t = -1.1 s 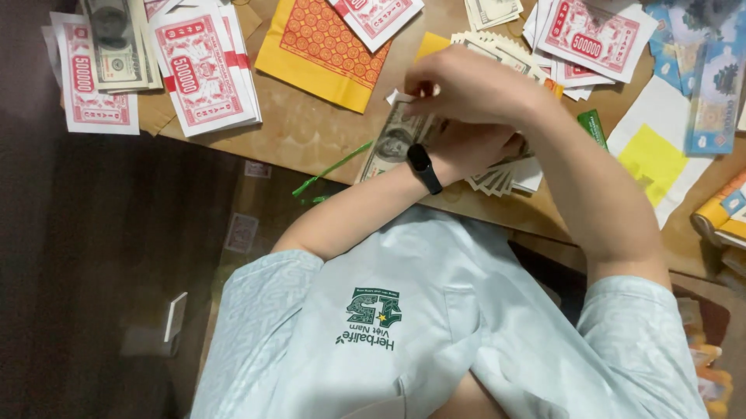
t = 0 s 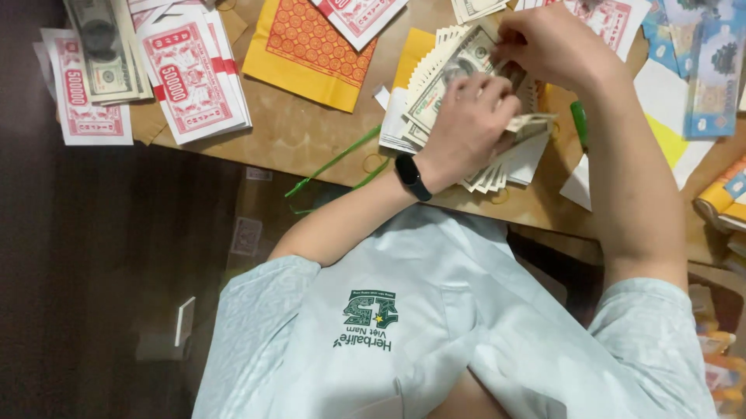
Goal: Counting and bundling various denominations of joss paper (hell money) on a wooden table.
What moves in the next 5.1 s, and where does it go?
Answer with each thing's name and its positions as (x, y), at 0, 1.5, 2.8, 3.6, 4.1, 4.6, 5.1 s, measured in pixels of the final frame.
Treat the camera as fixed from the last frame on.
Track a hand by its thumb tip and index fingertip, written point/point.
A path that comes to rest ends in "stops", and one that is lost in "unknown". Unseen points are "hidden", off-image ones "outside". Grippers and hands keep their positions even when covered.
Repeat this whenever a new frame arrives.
handful of dollar-style joss notes: (522, 126) (522, 98) (509, 112) (472, 161) (463, 141) (445, 144) (458, 158)
single dollar-style joss note: (455, 77) hidden hidden (515, 75) stops
left hand: (505, 131)/(512, 112) (470, 60)/(488, 64) (484, 65)/(482, 56) (488, 183)/(531, 125) (466, 169)/(514, 81) (471, 153)/(461, 98) (467, 163)/(456, 123)
right hand: (496, 52)/(504, 39) (525, 103)/(516, 94) (507, 123)/(506, 108) (475, 168)/(472, 141) (468, 174)/(460, 160) (491, 147)/(471, 122) (517, 141)/(495, 99)

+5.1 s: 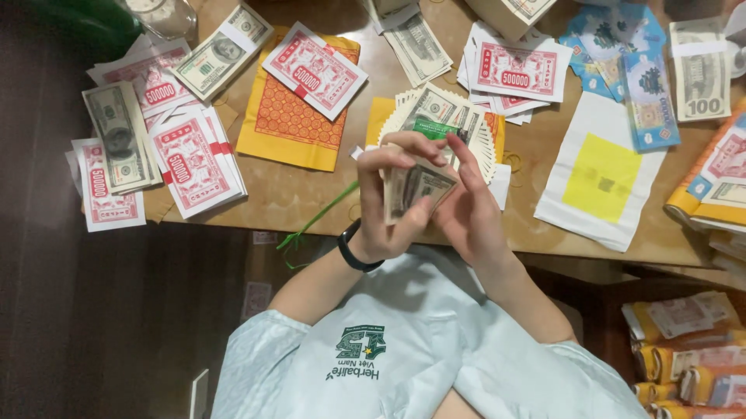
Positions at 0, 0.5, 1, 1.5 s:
handful of dollar-style joss notes: (417, 190) (394, 191) (367, 145) (382, 156)
left hand: (419, 192)/(394, 160) (404, 199)/(378, 157) (399, 162)/(385, 103) (406, 167)/(404, 133)
right hand: (469, 168)/(448, 137) (440, 180)/(431, 144) (444, 174)/(429, 141) (446, 157)/(436, 143)

